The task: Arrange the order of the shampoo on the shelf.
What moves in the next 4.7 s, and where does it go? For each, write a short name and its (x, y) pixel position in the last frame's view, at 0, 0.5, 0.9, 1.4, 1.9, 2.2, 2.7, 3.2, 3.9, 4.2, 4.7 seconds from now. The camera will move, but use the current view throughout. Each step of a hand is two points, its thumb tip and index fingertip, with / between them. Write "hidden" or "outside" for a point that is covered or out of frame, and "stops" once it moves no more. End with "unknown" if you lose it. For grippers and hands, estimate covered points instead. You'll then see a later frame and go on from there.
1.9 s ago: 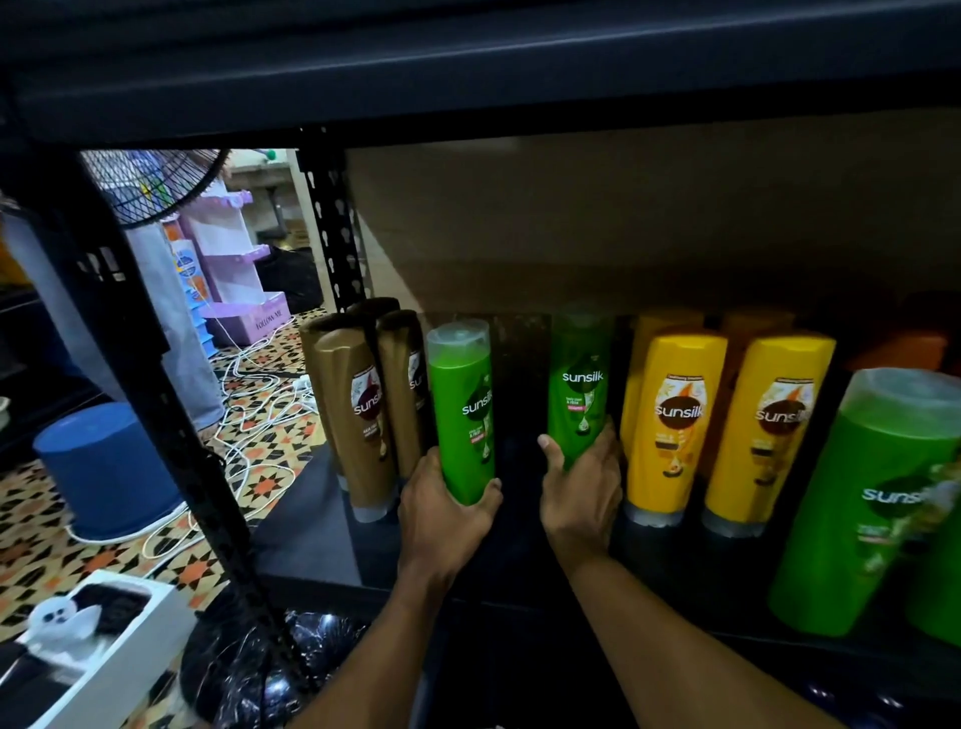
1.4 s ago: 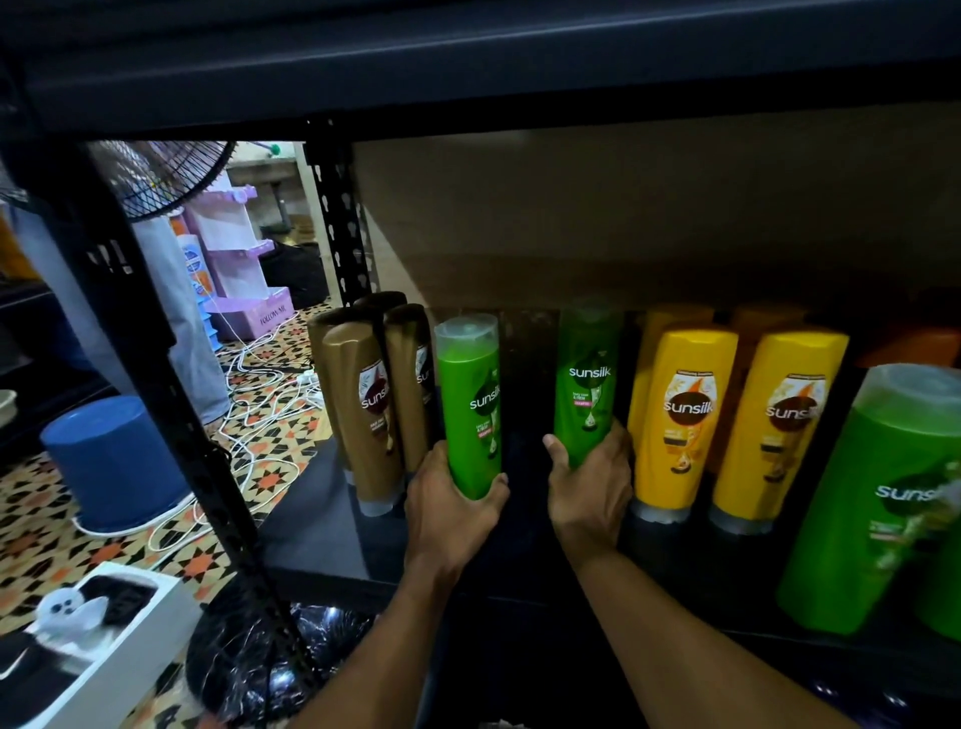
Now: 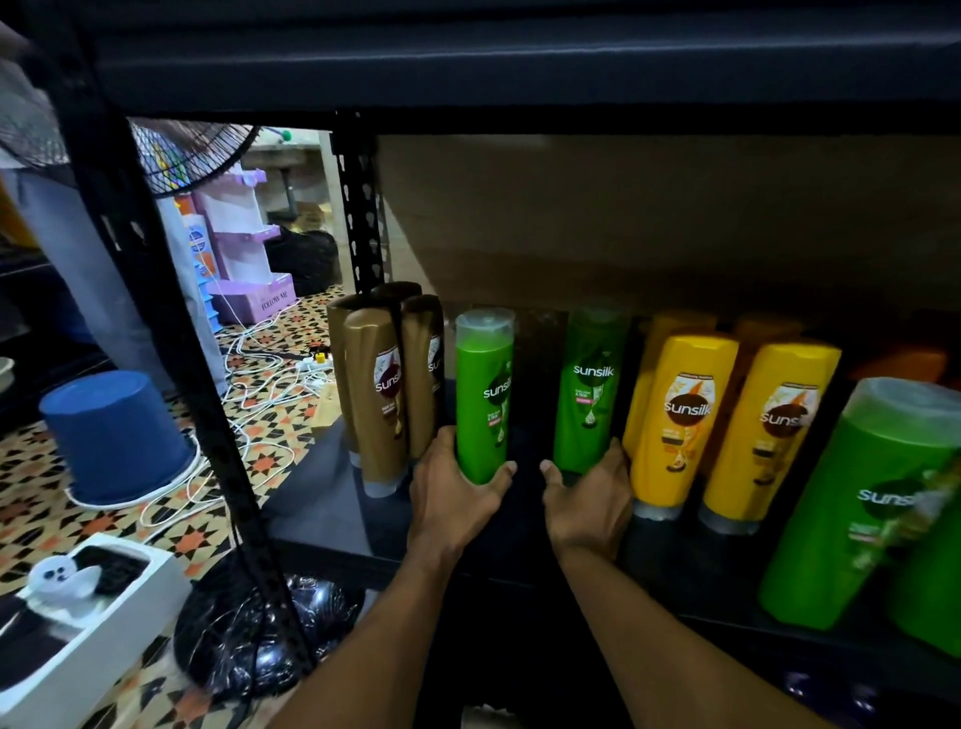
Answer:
green Sunsilk shampoo bottle: (483, 397) (499, 396) (516, 377) (525, 376) (528, 375) (527, 375) (529, 375) (526, 375) (526, 376) (526, 379) (549, 363)
left hand: (514, 463)/(475, 441) (522, 461)/(480, 435) (528, 442)/(498, 412) (540, 442)/(507, 414) (544, 445)/(506, 414) (536, 443)/(505, 411) (540, 448)/(504, 407) (535, 447)/(504, 408) (537, 449)/(503, 411) (534, 461)/(494, 405) (604, 553)/(564, 482)
right hand: (545, 464)/(616, 444) (548, 514)/(560, 494) (550, 511)/(555, 491) (551, 508)/(573, 472) (552, 501)/(576, 455) (552, 512)/(562, 483) (550, 507)/(561, 479) (550, 511)/(561, 483) (551, 512)/(561, 483) (552, 510)/(561, 482) (689, 606)/(666, 550)

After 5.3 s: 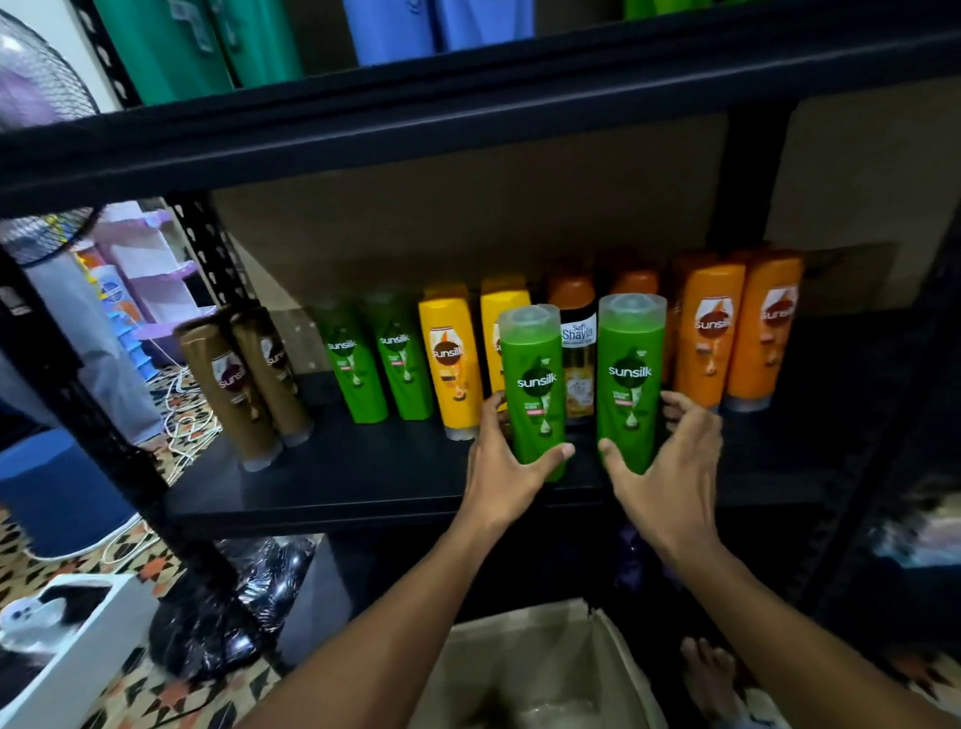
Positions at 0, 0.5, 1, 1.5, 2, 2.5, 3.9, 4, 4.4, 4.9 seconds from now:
green Sunsilk shampoo bottle: (535, 392) (512, 400) (346, 412) (329, 394) (324, 393) (323, 393) (336, 379) stops
green Sunsilk shampoo bottle: (629, 385) (607, 392) (418, 408) (394, 379) stops
left hand: (574, 447)/(510, 390) (541, 448)/(497, 409) (374, 458)/(347, 429) (353, 439)/(331, 418) (353, 438)/(330, 419) (354, 439)/(330, 419) (367, 422)/(328, 403) (367, 421)/(330, 401) (370, 426)/(338, 406) (370, 422)/(340, 409)
right hand: (603, 449)/(661, 402) (583, 446)/(617, 413) (409, 461)/(440, 430) (388, 424)/(416, 399) (396, 420)/(430, 382) (387, 414)/(426, 384) (393, 418)/(423, 396) stops

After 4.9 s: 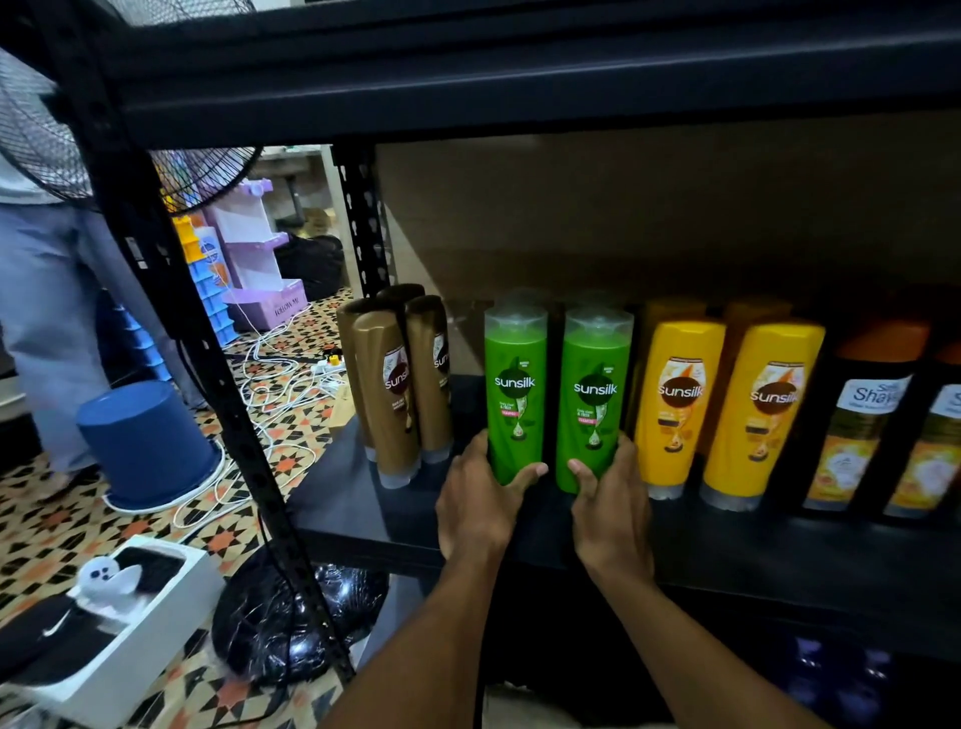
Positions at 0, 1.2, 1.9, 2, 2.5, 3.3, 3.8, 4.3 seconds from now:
brown Sunsilk bottle: (386, 400) (386, 400) (386, 400) (386, 400) (386, 400) (386, 400) (382, 391) (348, 428)
brown Sunsilk bottle: (429, 377) (429, 377) (429, 377) (429, 377) (429, 377) (429, 377) (429, 373) (438, 423)
left hand: (546, 459)/(500, 432) (545, 461)/(501, 436) (537, 462)/(498, 431) (535, 462)/(496, 429) (538, 461)/(495, 427) (408, 468)/(357, 431) (406, 443)/(370, 419) (384, 501)/(364, 475)
right hand: (577, 460)/(612, 430) (577, 460)/(615, 429) (579, 462)/(618, 431) (580, 464)/(619, 433) (577, 460)/(618, 431) (455, 511)/(475, 443) (410, 447)/(453, 395) (409, 505)/(464, 450)

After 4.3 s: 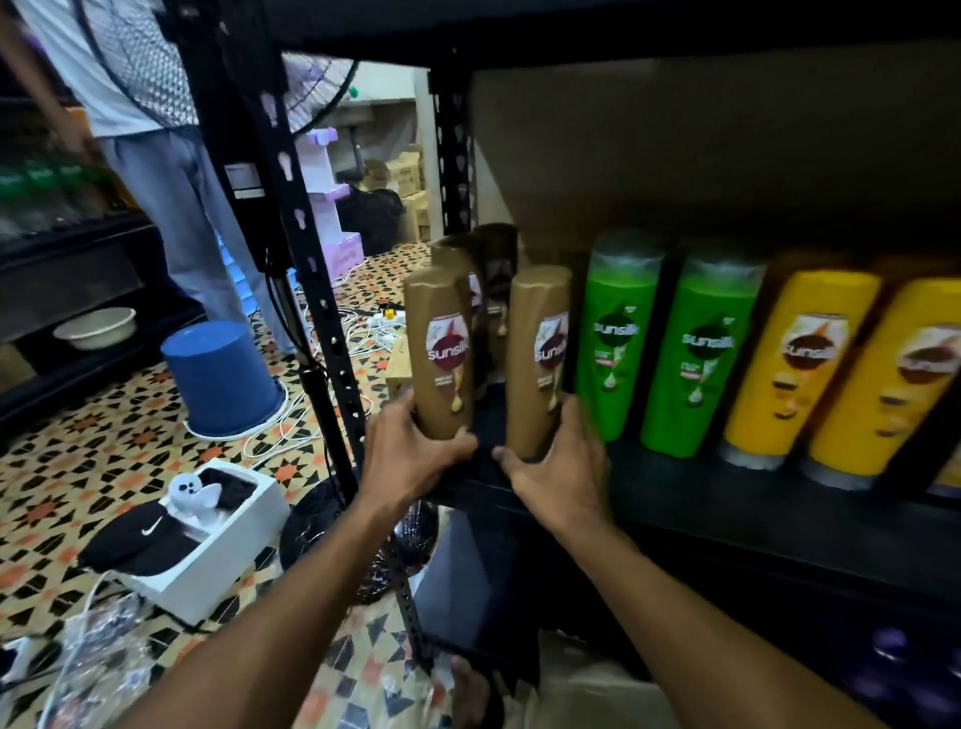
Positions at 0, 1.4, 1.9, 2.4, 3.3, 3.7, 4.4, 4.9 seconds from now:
brown Sunsilk bottle: (440, 364) (843, 424) (802, 456) stops
brown Sunsilk bottle: (536, 365) outside stops
brown Sunsilk bottle: (461, 271) (461, 271) (461, 271) (447, 315) (437, 314) (440, 312) (452, 310) (481, 301)
brown Sunsilk bottle: (497, 293) (497, 293) (497, 293) (498, 303) (513, 313) (539, 311) (548, 310) (548, 309)
left hand: (470, 440)/(453, 412) (839, 543)/(758, 443) (519, 420)/(468, 370) (470, 367)/(445, 340) (468, 361)/(435, 342) (469, 366)/(428, 326) (482, 360)/(441, 329) (501, 355)/(478, 339)
right hand: (494, 446)/(552, 398) (918, 596)/outside (574, 506)/(559, 413) (483, 382)/(529, 329) (484, 359)/(537, 334) (510, 351)/(569, 338) (518, 360)/(582, 345) (519, 359)/(577, 346)

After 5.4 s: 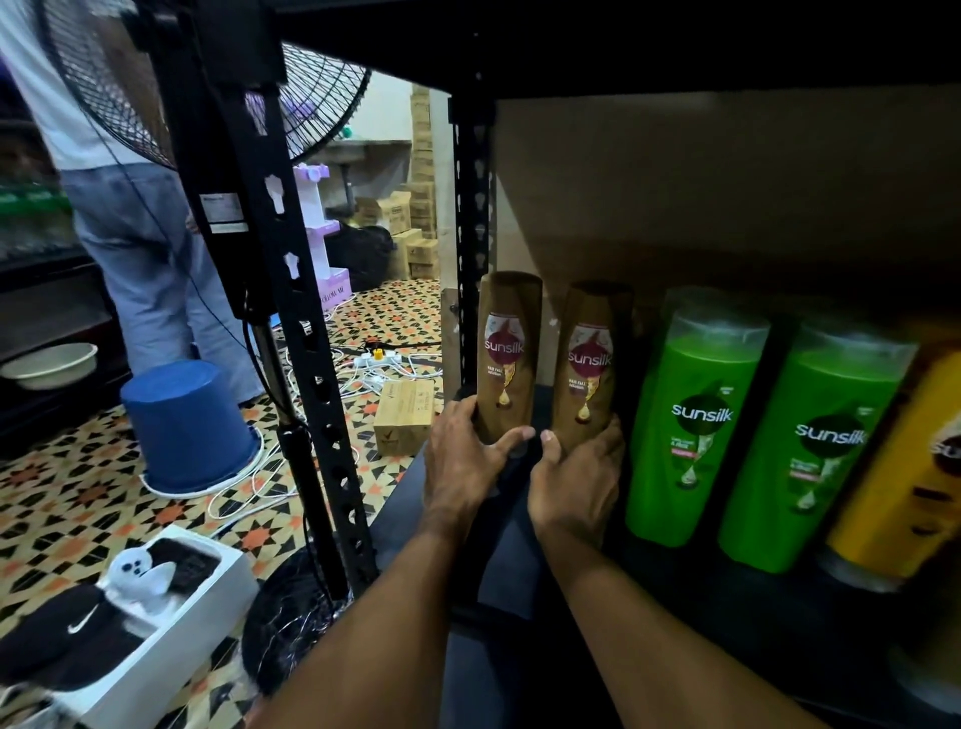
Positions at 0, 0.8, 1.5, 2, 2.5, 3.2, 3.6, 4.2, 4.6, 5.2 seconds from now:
brown Sunsilk bottle: (934, 646) (934, 646) (934, 646) (934, 646) outside (805, 543) (540, 474) (471, 407) (481, 404) (487, 400)
brown Sunsilk bottle: outside outside outside outside outside outside (683, 511) (574, 414) (579, 413) (582, 413)
brown Sunsilk bottle: (508, 362) (510, 363) (518, 288) stops
brown Sunsilk bottle: (589, 374) (589, 373) (599, 294) stops
left hand: (533, 428)/(499, 412) (539, 430)/(503, 408) (510, 477)/(463, 426) (640, 606)/(619, 532) outside (926, 695)/(810, 578) (611, 586)/(541, 506) (513, 486)/(454, 439) (517, 464)/(441, 404) (513, 456)/(452, 404)
right hand: (549, 431)/(619, 418) (551, 429)/(625, 415) (539, 486)/(616, 446) (750, 675)/(755, 564) outside outside (634, 602)/(689, 547) (529, 474)/(595, 450) (530, 467)/(597, 447) (537, 478)/(610, 447)

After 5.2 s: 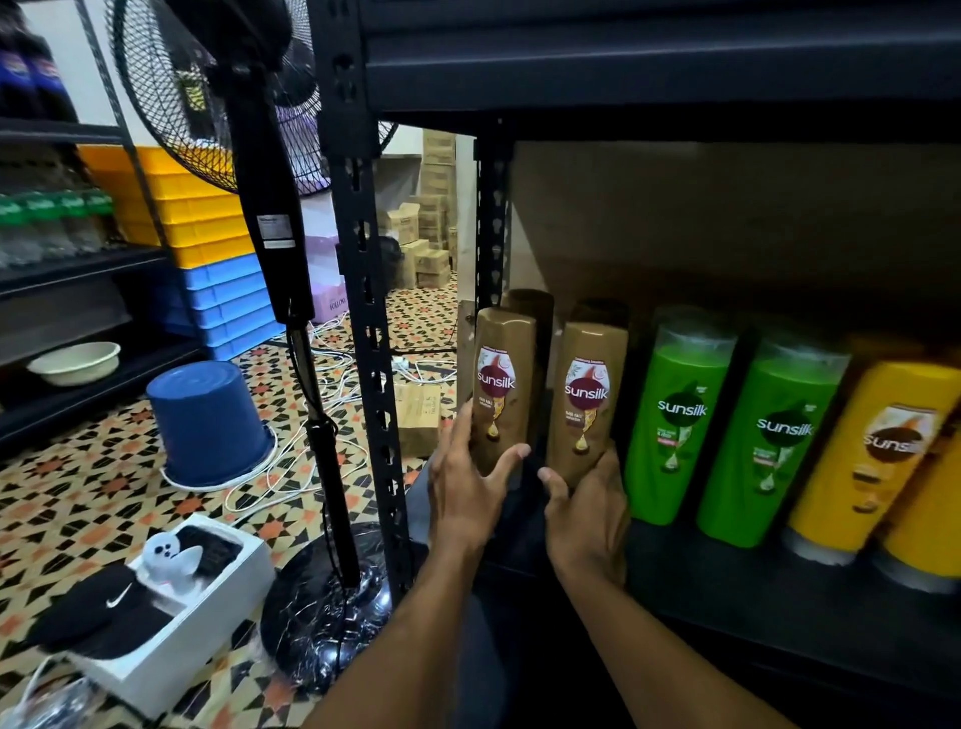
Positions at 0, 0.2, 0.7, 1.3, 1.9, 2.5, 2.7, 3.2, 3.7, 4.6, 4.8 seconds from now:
left hand: (525, 445)/(472, 400) (523, 452)/(476, 410) (523, 456)/(478, 413) (535, 464)/(491, 430) (535, 463)/(489, 430) (536, 462)/(490, 433) (537, 464)/(491, 432) (534, 462)/(490, 431) (533, 464)/(491, 433) (524, 518)/(482, 467) (538, 550)/(510, 497)
right hand: (544, 465)/(607, 440) (546, 463)/(617, 440) (552, 466)/(612, 443) (555, 463)/(623, 442) (555, 463)/(617, 444) (557, 461)/(623, 439) (556, 461)/(624, 440) (557, 461)/(625, 441) (557, 461)/(623, 441) (568, 529)/(617, 470) (595, 572)/(615, 493)

